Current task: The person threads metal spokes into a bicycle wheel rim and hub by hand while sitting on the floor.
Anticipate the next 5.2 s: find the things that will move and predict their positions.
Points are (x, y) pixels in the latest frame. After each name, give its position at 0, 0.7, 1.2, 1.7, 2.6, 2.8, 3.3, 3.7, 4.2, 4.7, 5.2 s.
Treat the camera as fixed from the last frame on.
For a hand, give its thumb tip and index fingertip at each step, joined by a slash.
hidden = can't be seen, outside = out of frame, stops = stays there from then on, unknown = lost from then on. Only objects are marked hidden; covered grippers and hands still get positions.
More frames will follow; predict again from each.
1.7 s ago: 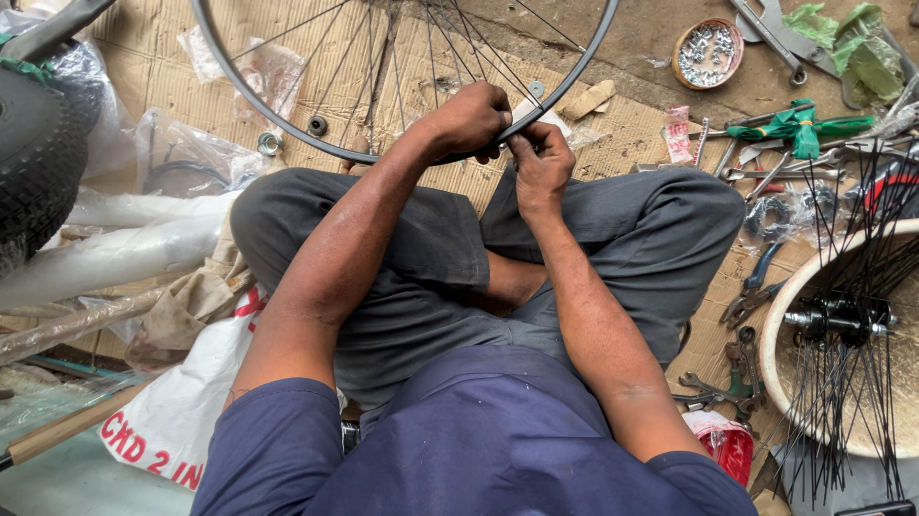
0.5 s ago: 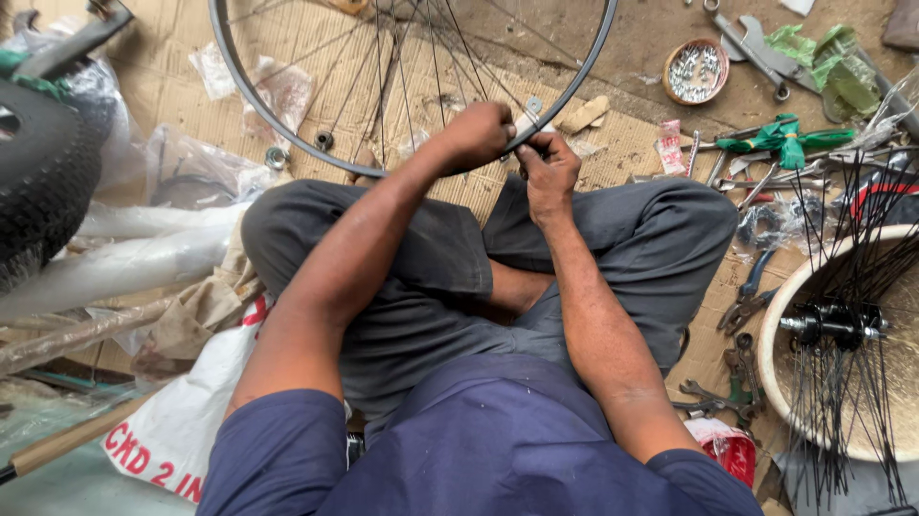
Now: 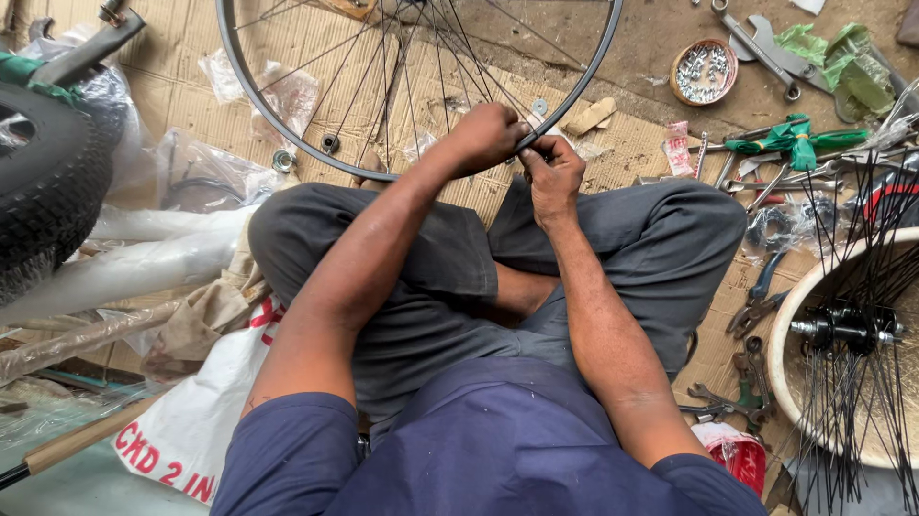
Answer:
spoked bicycle wheel with dark grey rim: (418, 46) (421, 47) (418, 43) (424, 37) (417, 29) (421, 19) (432, 24) (425, 37) (424, 61) (420, 68) (422, 68)
left hand: (522, 130)/(511, 136) (525, 129)/(510, 143) (511, 137)/(506, 149) (435, 158)/(434, 161) (468, 14)/(460, 2) (441, 10)/(462, 19) (493, 130)/(478, 132) (500, 124)/(495, 128) (511, 112)/(504, 119) stops
right hand: (524, 149)/(526, 147) (524, 152)/(527, 150) (563, 142)/(564, 136) (587, 121)/(583, 111) (560, 131)/(559, 134) (557, 129)/(555, 133) (554, 129)/(553, 130) (543, 136)/(542, 135) (522, 155)/(528, 151) (509, 153)/(516, 153) (518, 148)/(530, 147)

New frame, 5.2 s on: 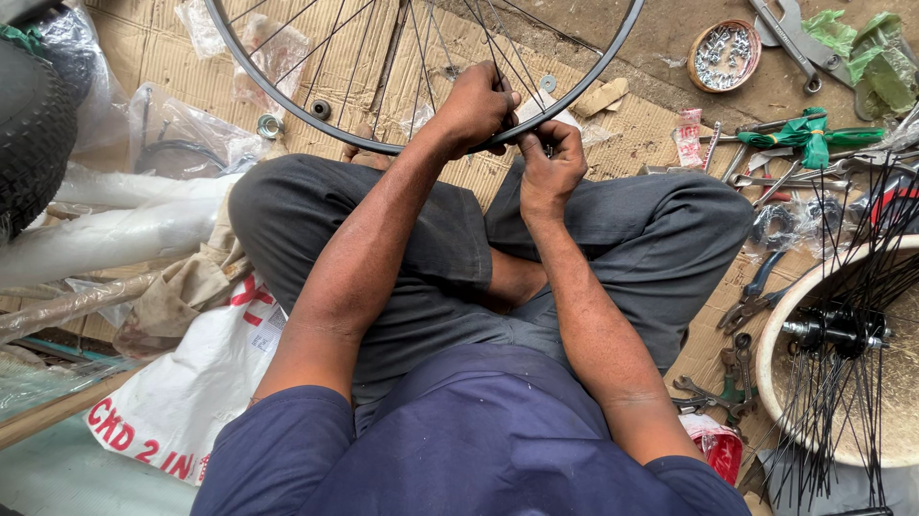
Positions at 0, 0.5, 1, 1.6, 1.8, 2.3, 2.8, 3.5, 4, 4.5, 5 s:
spoked bicycle wheel with dark grey rim: (424, 34) (424, 35) (426, 38) (431, 40) (422, 30) outside outside outside outside outside outside
left hand: (517, 89)/(509, 95) (517, 85)/(512, 90) (520, 86)/(511, 88) (525, 96)/(509, 92) (519, 107)/(514, 86) (538, 106)/(523, 108) (535, 107)/(522, 113) (528, 110)/(523, 110) (527, 106)/(505, 116) (525, 107)/(503, 104) (514, 95)/(504, 87)
right hand: (524, 131)/(537, 130) (537, 138)/(536, 130) (516, 132)/(524, 135) (516, 130)/(532, 129) (524, 128)/(541, 126) (531, 127)/(544, 121) (529, 130)/(542, 122) (531, 130)/(541, 126) (528, 126)/(536, 123) (524, 128)/(533, 126) (471, 157)/(474, 152)

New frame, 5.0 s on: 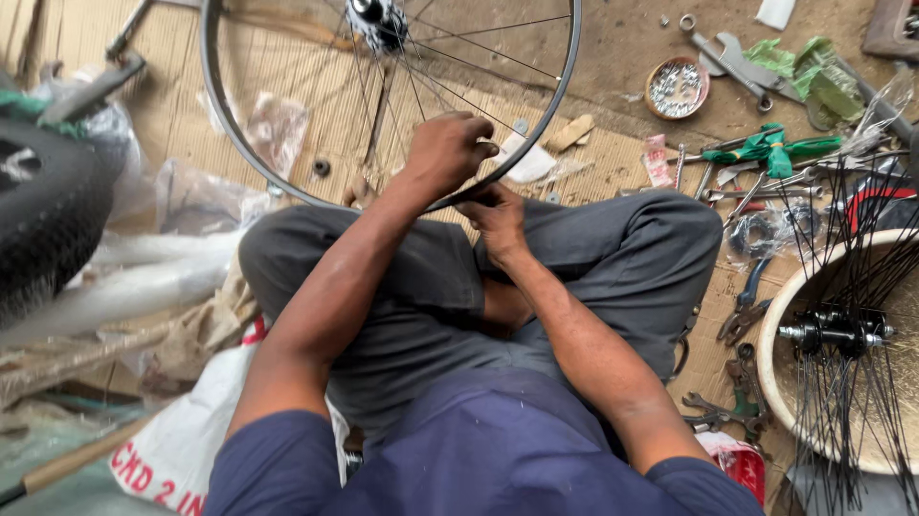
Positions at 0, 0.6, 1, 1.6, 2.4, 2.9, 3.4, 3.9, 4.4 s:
left hand: (492, 151)/(484, 146) (472, 191)/(467, 191) (482, 145)/(473, 163) (503, 139)/(505, 151) (500, 138)/(500, 154) (496, 133)/(498, 152) (507, 137)/(503, 154) (504, 141)/(489, 159) (502, 146)/(498, 155)
right hand: (462, 207)/(464, 203) (590, 160)/(591, 149) (574, 159)/(573, 147) (533, 177)/(531, 169) (508, 162)/(512, 159) stops

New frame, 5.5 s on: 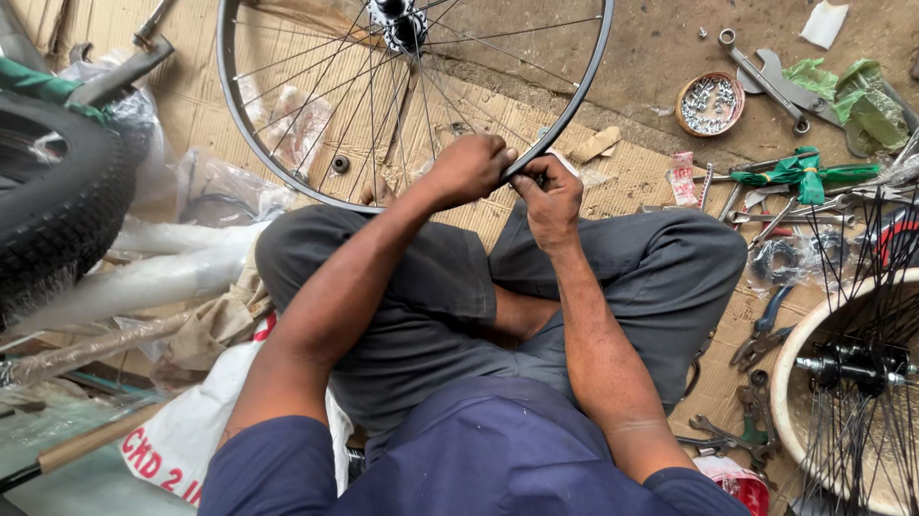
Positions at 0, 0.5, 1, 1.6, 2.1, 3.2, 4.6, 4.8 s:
spoked bicycle wheel with dark grey rim: (412, 63) (412, 67) (417, 65) (381, 76) (442, 81) (425, 52) (421, 89) (422, 96)
left hand: (515, 149)/(500, 164) (514, 152)/(505, 171) (422, 74)/(407, 70) (387, 40)/(381, 57) (399, 66)/(405, 39) (469, 81)/(456, 84) (503, 160)/(490, 160) (507, 155)/(494, 156)
right hand: (516, 175)/(517, 173) (517, 176)/(519, 174) (517, 176)/(519, 174) (483, 200)/(486, 196) (420, 256)/(418, 248) outside (516, 200)/(519, 192) (511, 189)/(517, 185)

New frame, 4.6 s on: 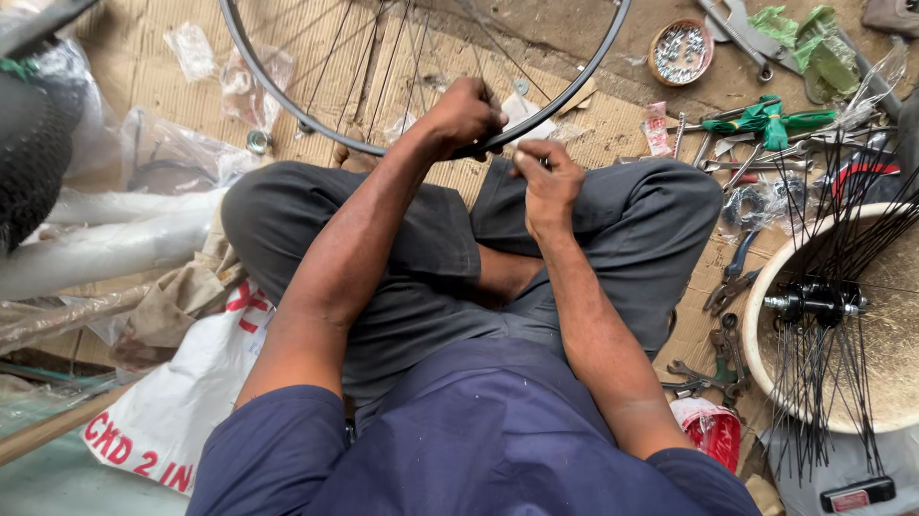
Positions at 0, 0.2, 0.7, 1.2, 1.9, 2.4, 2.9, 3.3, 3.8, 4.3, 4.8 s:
left hand: (508, 113)/(494, 114) (512, 107)/(498, 109) (511, 106)/(500, 112) (503, 122)/(491, 100) (512, 119)/(502, 124) (511, 124)/(493, 136) (510, 122)/(497, 130) (509, 121)/(491, 133) (506, 122)/(495, 130) (497, 98)/(485, 75) (514, 119)/(514, 101)
right hand: (520, 155)/(523, 146) (514, 144)/(521, 140) (507, 141)/(524, 142) (509, 144)/(527, 144) (510, 140)/(521, 137) (508, 141)/(517, 138) (510, 136)/(519, 136) (509, 136)/(519, 135) (509, 137)/(519, 138) (498, 141)/(508, 139) (476, 159)/(480, 158)

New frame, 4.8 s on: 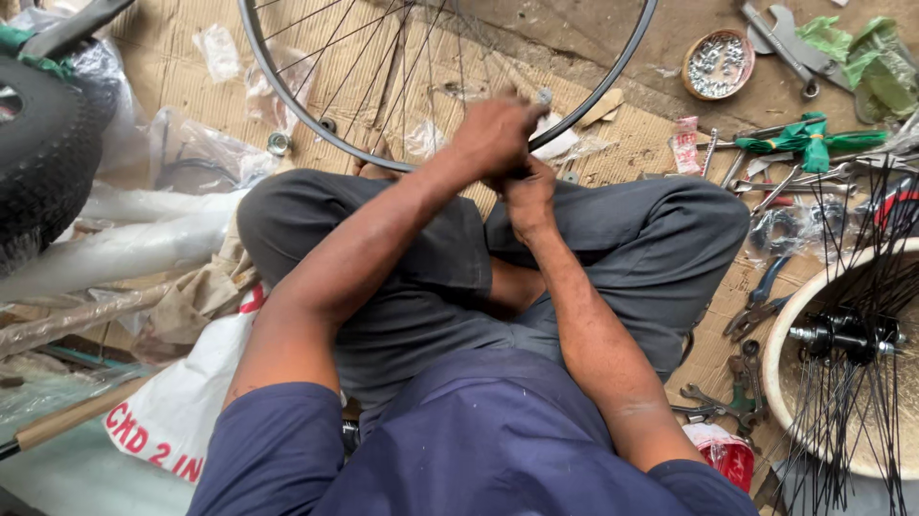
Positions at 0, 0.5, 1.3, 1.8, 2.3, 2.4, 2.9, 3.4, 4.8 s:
spoked bicycle wheel with dark grey rim: (447, 40) (446, 51) (448, 51) (449, 51) (453, 45) (458, 43) outside outside outside
left hand: (531, 132)/(532, 114) (516, 132)/(508, 141) (526, 122)/(528, 136) (533, 123)/(532, 136) (535, 114)/(528, 132) (534, 116)/(528, 134) (531, 121)/(519, 132) stops
right hand: (491, 170)/(495, 169) (573, 162)/(568, 148) (553, 156)/(556, 149) (533, 148)/(543, 149) (533, 140)/(553, 141) (532, 141)/(550, 140) (529, 142)/(541, 139) stops

